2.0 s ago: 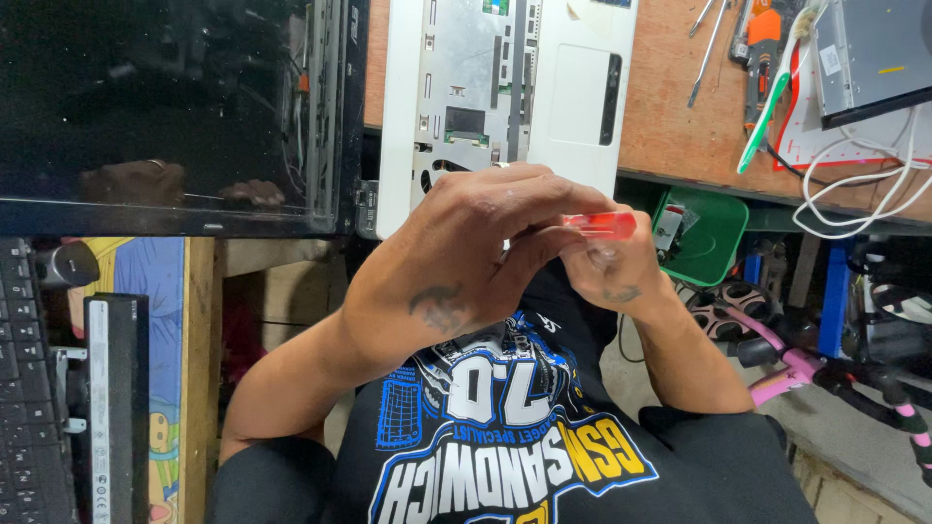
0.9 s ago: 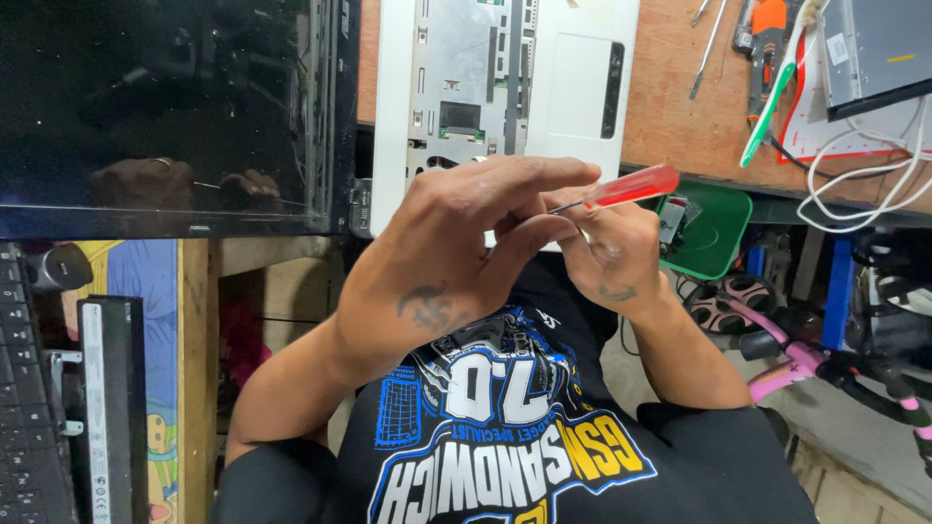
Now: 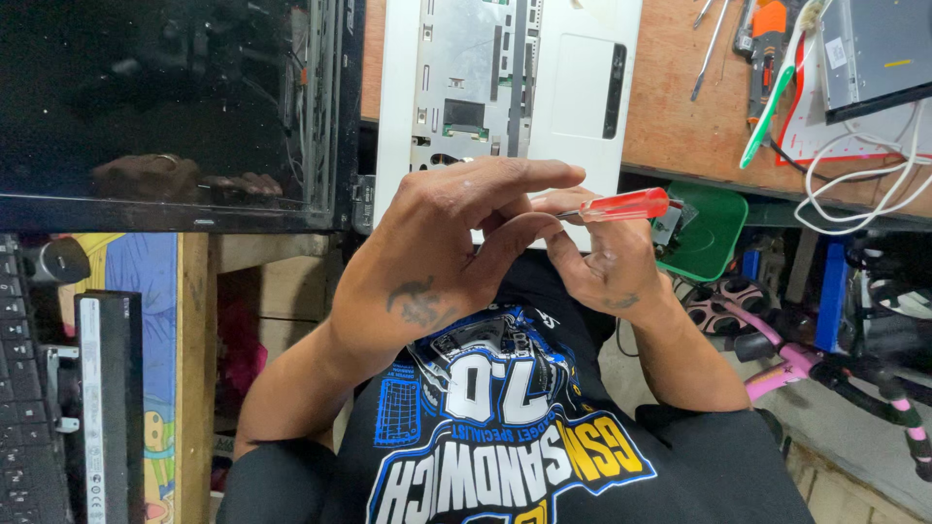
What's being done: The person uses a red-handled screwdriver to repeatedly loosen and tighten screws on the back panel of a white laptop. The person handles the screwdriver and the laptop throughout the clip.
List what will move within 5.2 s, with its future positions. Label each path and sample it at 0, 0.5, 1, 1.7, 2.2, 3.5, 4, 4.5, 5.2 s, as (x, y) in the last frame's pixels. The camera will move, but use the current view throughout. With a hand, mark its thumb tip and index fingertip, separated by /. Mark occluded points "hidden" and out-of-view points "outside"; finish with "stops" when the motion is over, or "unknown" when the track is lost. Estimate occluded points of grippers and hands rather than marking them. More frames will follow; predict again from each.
red-handled screwdriver: (594, 211) (610, 193) (617, 188) (616, 192) (616, 194) (601, 208) (631, 172) (719, 118) (723, 161)
left hand: (546, 227)/(577, 160) (538, 219)/(550, 168) (524, 208)/(533, 164) (513, 207)/(530, 162) (507, 207)/(527, 162) (502, 201)/(513, 163) (499, 201)/(510, 161) (509, 214)/(516, 187) (524, 224)/(526, 215)
right hand: (548, 228)/(545, 203) (555, 209)/(554, 181) (551, 208)/(554, 176) (550, 210)/(552, 179) (551, 211)/(553, 180) (547, 212)/(563, 192) (572, 197)/(576, 172) (636, 154)/(655, 132) (630, 187)/(651, 173)

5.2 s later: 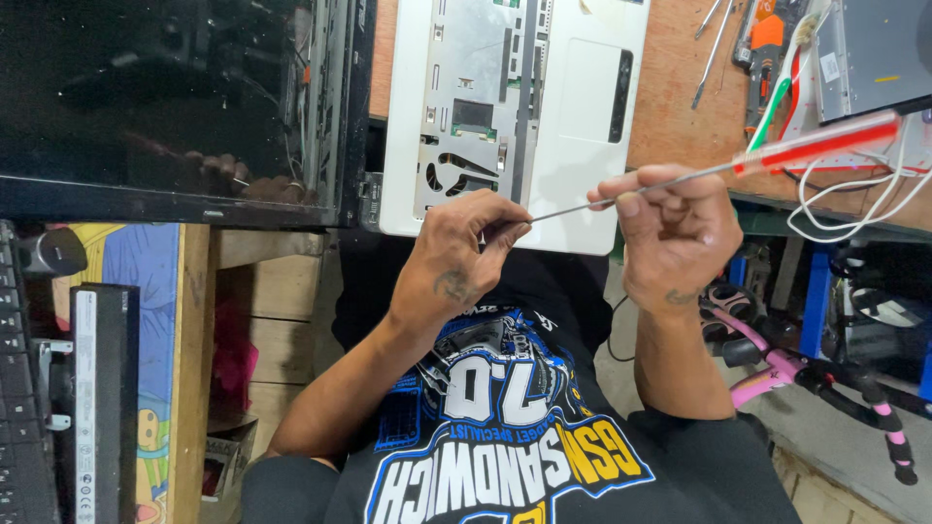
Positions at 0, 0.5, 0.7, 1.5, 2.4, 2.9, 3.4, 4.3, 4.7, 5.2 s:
red-handled screwdriver: (721, 169) (690, 195) (674, 198) (600, 235) (593, 229) (614, 253) (606, 246) (595, 242) (593, 254) (586, 266)
left hand: (525, 227)/(527, 219) (515, 230)/(526, 201) (489, 214)/(496, 186) (505, 211)/(510, 196) (525, 226)/(542, 221) (526, 225)/(540, 222) (526, 224)/(539, 218) (520, 222)/(534, 212) stops
right hand: (630, 192)/(650, 179) (601, 212)/(617, 194) (595, 212)/(606, 194) (546, 230)/(570, 213) (568, 223)/(653, 180) (595, 261)/(662, 239) (594, 269)/(645, 233) (602, 266)/(644, 222) (543, 249)/(568, 185) (525, 233)/(558, 211)

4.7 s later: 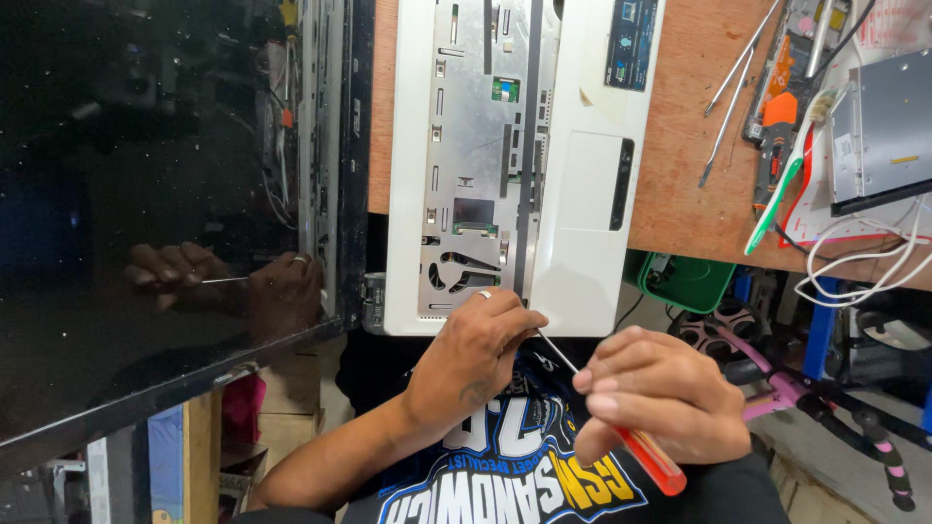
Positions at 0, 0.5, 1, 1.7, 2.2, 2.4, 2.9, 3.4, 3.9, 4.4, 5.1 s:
red-handled screwdriver: (609, 410) (599, 403) (607, 406) (688, 200) (717, 134) (713, 121) (707, 161) (716, 193) (710, 146) (714, 159) (759, 241)
left hand: (527, 333)/(542, 322) (525, 334)/(543, 322) (525, 336)/(542, 325) (518, 335)/(545, 305) (521, 333)/(544, 309) (523, 333)/(543, 308) (523, 332)/(544, 312) (524, 335)/(544, 315) (523, 334)/(542, 313) (521, 336)/(541, 313) (513, 326)/(517, 316)
right hand: (562, 428)/(592, 385) (539, 368)/(574, 357) (544, 361)/(552, 347) (608, 185)/(618, 175) (628, 148)/(636, 145) (637, 136)/(638, 135) (627, 165)/(637, 159) (632, 186)/(645, 174) (634, 155)/(637, 150) (635, 166)/(641, 158) (660, 231)/(674, 216)

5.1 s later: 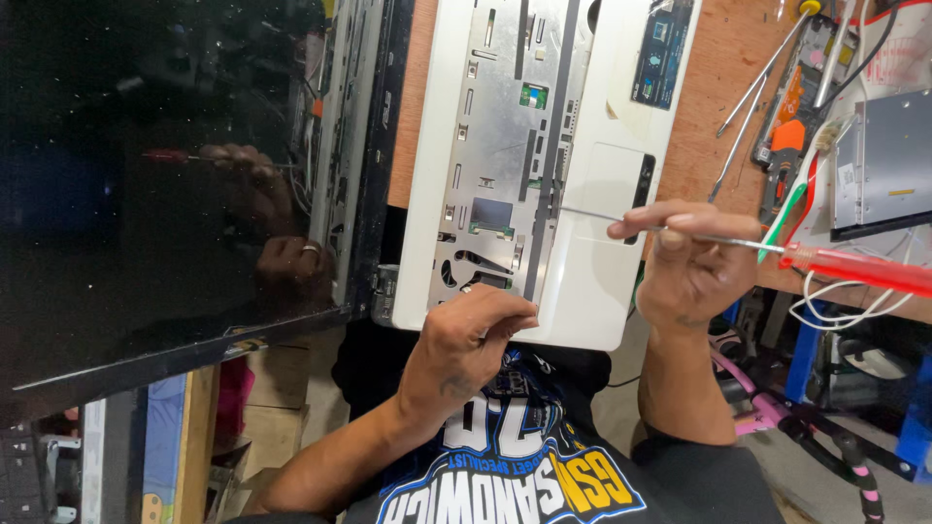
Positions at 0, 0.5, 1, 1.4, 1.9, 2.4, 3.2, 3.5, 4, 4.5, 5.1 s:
red-handled screwdriver: (765, 247) (779, 290) (683, 325) (644, 349) (640, 370) (625, 376) (692, 373) (724, 326) (681, 309) (704, 282) (668, 236)
left hand: (524, 320)/(529, 310) (520, 308)/(509, 310) (495, 298)/(490, 287) (455, 311)/(457, 301) (449, 352)/(435, 344) (442, 358)/(441, 349) (482, 350)/(474, 347) (481, 341)/(469, 336) (462, 270)/(477, 258) (509, 145)/(507, 155) (463, 161)/(482, 138)
right hand: (672, 234)/(685, 221) (699, 285)/(705, 264) (631, 324)/(635, 304) (606, 344)/(609, 330) (600, 364)/(609, 351) (580, 375)/(580, 360) (624, 369)/(638, 344) (638, 294)/(653, 282) (597, 280)/(615, 267) (615, 256)/(634, 244) (589, 220)/(603, 209)

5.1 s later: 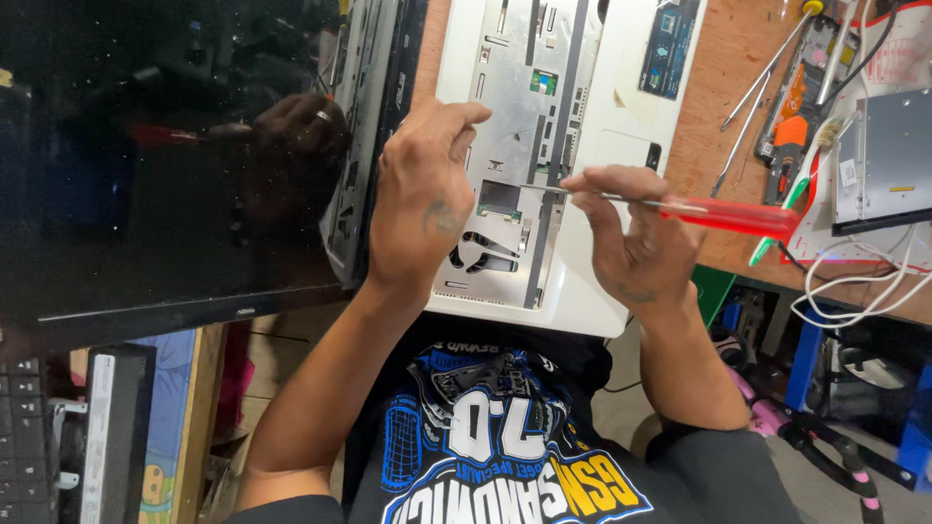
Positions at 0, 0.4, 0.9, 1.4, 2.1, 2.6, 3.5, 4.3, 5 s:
red-handled screwdriver: (658, 205) (605, 160) (611, 157) (571, 148) (564, 119) (561, 116) (580, 90) (591, 73) (665, 58)
left hand: (465, 134)/(482, 113) (473, 137)/(477, 113) (579, 164)/(621, 116) (636, 171)/(612, 109) (593, 144)/(572, 87) (609, 151)/(588, 94) (574, 116)/(565, 77) (531, 80)/(530, 51) (523, 184)/(512, 151)
right hand: (584, 193)/(596, 180) (543, 155)/(544, 153) (548, 170)/(558, 158) (535, 173)/(546, 171) (539, 151)/(546, 153) (541, 135)/(533, 143) (531, 129)/(535, 125) (530, 118)/(538, 84) (640, 75)/(648, 38)

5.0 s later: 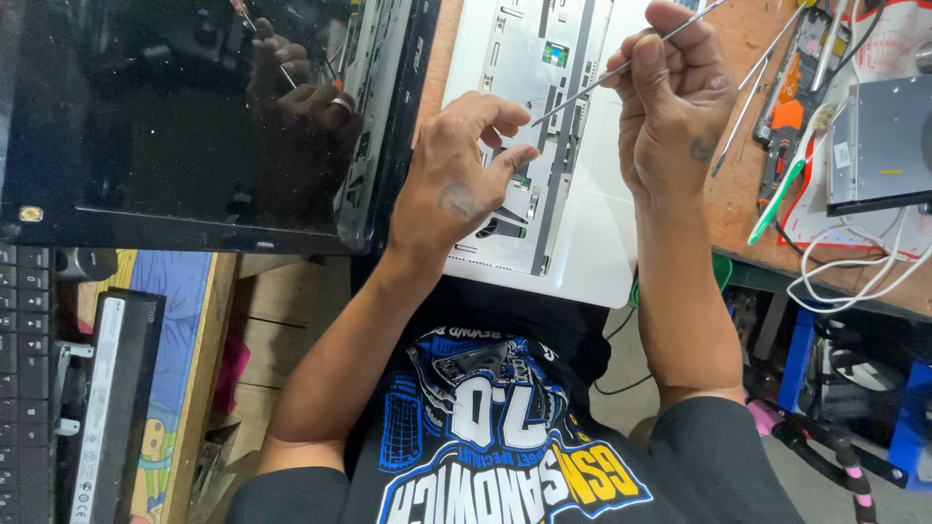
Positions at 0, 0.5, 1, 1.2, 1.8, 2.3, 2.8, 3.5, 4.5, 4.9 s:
red-handled screwdriver: (673, 35) (681, 36) (686, 55) (635, 67) (605, 62) (575, 81) (558, 69) (580, 80) (665, 89) (618, 169)
left hand: (536, 151)/(526, 119) (535, 139)/(532, 131) (519, 126)/(522, 121) (490, 111)/(508, 89) (473, 83)/(488, 72) (566, 87)/(569, 47) (577, 91)/(570, 72) (564, 90)/(574, 79) (589, 117)/(575, 54) (605, 151)/(636, 111)
right hand: (650, 50)/(657, 17) (642, 57)/(649, 26) (586, 93)/(600, 62) (562, 98)/(568, 72) (545, 98)/(547, 75) (528, 100)/(553, 87) (528, 103)/(534, 83) (544, 114)/(543, 109) (579, 135)/(585, 124) (561, 194)/(572, 182)

